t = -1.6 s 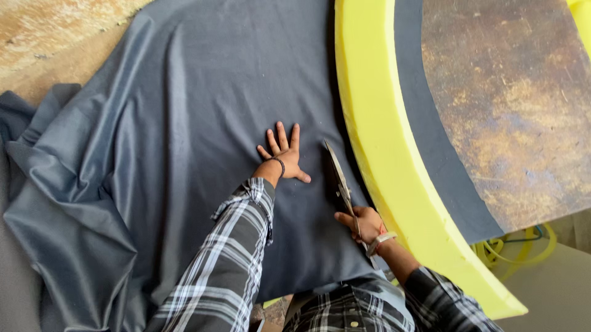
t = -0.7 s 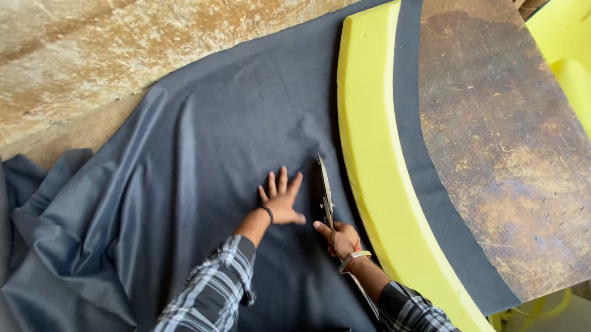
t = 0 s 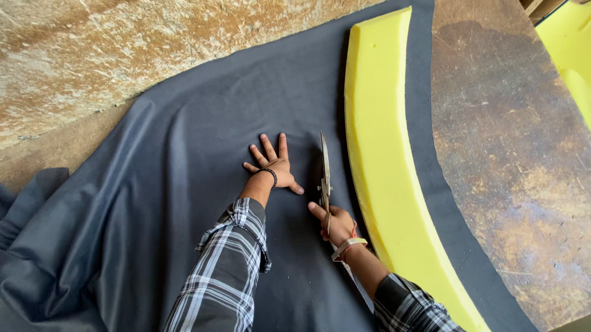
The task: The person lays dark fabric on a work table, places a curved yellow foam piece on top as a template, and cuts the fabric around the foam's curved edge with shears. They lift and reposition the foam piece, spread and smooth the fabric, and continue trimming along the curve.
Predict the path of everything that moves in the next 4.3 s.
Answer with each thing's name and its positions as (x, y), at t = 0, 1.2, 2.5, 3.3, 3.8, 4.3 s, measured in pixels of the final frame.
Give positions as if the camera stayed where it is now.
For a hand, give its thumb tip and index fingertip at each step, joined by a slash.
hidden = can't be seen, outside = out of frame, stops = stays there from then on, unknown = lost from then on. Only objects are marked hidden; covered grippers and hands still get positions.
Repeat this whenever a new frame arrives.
large metal shears: (325, 187) (321, 125) (326, 86) (327, 89) (326, 81) (328, 81)
left hand: (302, 192)/(279, 133) (298, 176)/(278, 116) (299, 180)/(277, 120) stops
right hand: (311, 202)/(317, 217) (304, 134)/(311, 153) (310, 98)/(318, 117) (313, 100)/(322, 121) (316, 89)/(322, 108) (316, 93)/(325, 114)

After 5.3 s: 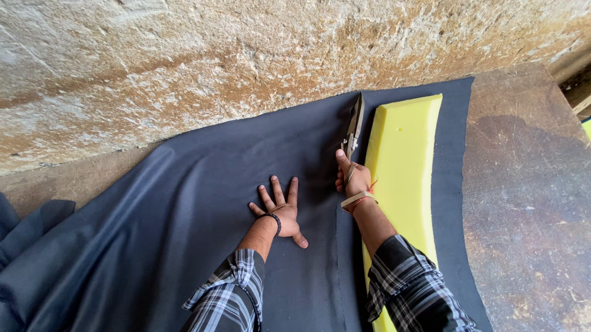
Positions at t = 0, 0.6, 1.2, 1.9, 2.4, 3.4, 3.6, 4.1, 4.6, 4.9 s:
large metal shears: (351, 142) (361, 160) outside outside outside outside outside outside outside outside
curved dark grey fabric panel: (448, 207) (448, 207) (448, 207) outside outside outside outside outside outside outside
left hand: (304, 248)/(292, 178) (301, 245)/(290, 176) (325, 319)/(324, 283) outside outside outside outside outside outside outside
right hand: (339, 150)/(342, 170) (348, 175)/(348, 199) outside outside outside outside outside outside outside outside

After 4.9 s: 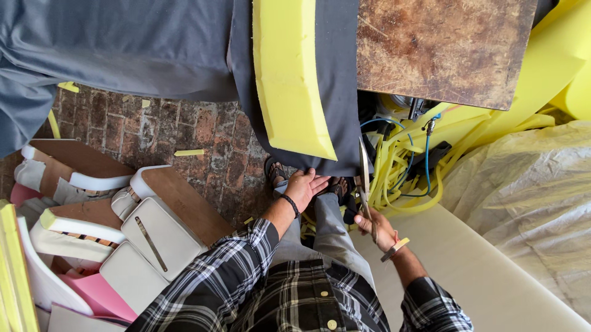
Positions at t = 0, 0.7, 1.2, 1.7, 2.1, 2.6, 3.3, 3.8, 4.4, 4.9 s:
large metal shears: (364, 192) (375, 158) (366, 158) (365, 155) (369, 162) (367, 158) (350, 103) (355, 117) (345, 87) (340, 83)
curved dark grey fabric panel: (337, 55) (340, 43) (340, 36) (343, 30) (342, 26) (356, 5) stops
narrow dark fabric offcut strip: hidden hidden hidden hidden (373, 109) (373, 107) (363, 99) (364, 107) (374, 102) (376, 94)
left hand: (315, 169)/(312, 172) (317, 171)/(316, 174) (321, 172)/(323, 174) (322, 175)/(323, 177) (367, 127)/(371, 126) (366, 121)/(366, 122) (374, 127)/(374, 127) (396, 150)/(396, 153) (407, 157)/(408, 157) (407, 175)/(440, 165)
right hand: (357, 218)/(357, 219) (369, 183)/(382, 184) (355, 183)/(369, 187) (354, 178)/(367, 188) (360, 179)/(373, 188) (355, 177)/(373, 182) (344, 159)/(358, 168) (346, 149)/(355, 154) (325, 108)/(338, 122) (324, 101)/(337, 117)

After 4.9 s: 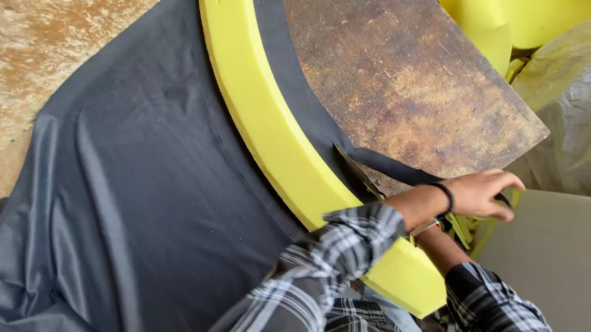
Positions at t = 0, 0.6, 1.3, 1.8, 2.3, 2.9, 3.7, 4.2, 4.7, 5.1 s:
large metal shears: (368, 184) (373, 192) (346, 144) (326, 116) (317, 90) (304, 47) (303, 45) (293, 26) outside outside
narrow dark fabric offcut strip: (406, 172) (415, 183) (435, 173) (463, 152) (504, 92) (419, 92) (417, 95) (424, 90) (446, 65) (480, 69)
left hand: (512, 219)/(524, 188) (384, 154)/(385, 154) (412, 154)/(413, 151) (451, 130)/(449, 123) (481, 84)/(473, 80) (334, 79)/(330, 69) (363, 37)/(366, 35) (374, 30)/(375, 29) (400, 34)/(402, 26) (421, 40)/(425, 33)
right hand: (373, 209)/(389, 208) (360, 206)/(382, 207) (350, 172)/(364, 175) (319, 137)/(342, 147) (310, 114)/(329, 129) (308, 108)/(328, 119) (294, 71)/(314, 89) (284, 43)/(302, 67) (279, 8)/(295, 30) outside/(291, 9)

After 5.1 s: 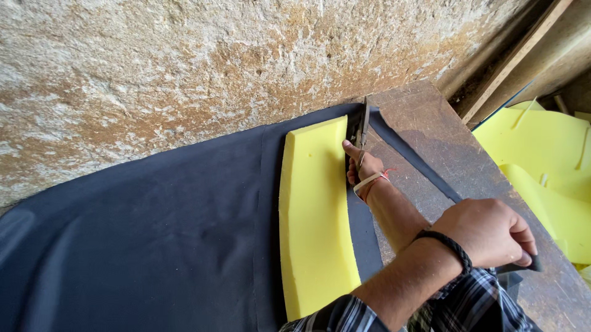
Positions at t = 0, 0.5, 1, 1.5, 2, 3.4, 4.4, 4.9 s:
large metal shears: (362, 138) (365, 145) (447, 309) outside outside outside stops
curved yellow foam piece: (319, 254) (319, 254) (319, 254) (319, 254) (319, 254) outside outside hidden
curved dark grey fabric panel: (366, 244) (366, 244) (366, 244) (366, 244) (366, 244) outside (317, 204) outside
narrow dark fabric offcut strip: (522, 265) (525, 278) (445, 254) outside outside hidden hidden hidden
left hand: (528, 265)/(530, 257) (537, 279)/(538, 270) (415, 267)/(417, 260) outside outside outside outside outside
right hand: (345, 139)/(353, 158) (349, 155)/(356, 179) (411, 325)/outside outside outside outside outside outside

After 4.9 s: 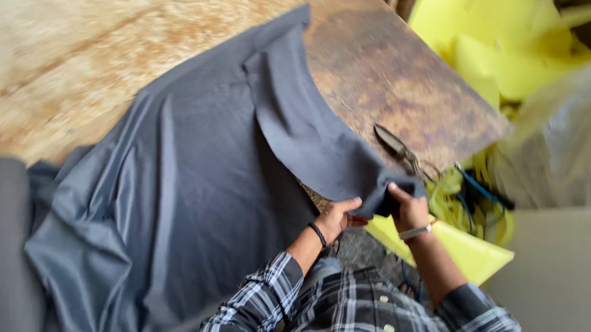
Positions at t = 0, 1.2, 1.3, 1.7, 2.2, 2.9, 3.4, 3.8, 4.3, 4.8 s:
curved dark grey fabric panel: (309, 138) (323, 166) (322, 159) (340, 149) (319, 165) (339, 168) (321, 173) (317, 167) (320, 168) (340, 183)
left hand: (354, 198)/(363, 196) (330, 195)/(330, 193) (333, 195)/(331, 192) (342, 157)/(341, 155) (323, 193)/(322, 190) (337, 193)/(336, 180) (320, 201)/(321, 195) (319, 205)/(316, 204) (320, 207)/(316, 206) (315, 189)/(316, 189)
right hand: (392, 184)/(390, 179) (480, 270)/(483, 259) (478, 269)/(478, 259) (544, 254)/(558, 245) (452, 300)/(460, 293) (501, 322)/(514, 314) (465, 321)/(477, 312) (453, 299)/(458, 296) (493, 279)/(517, 285) (406, 229)/(407, 221)

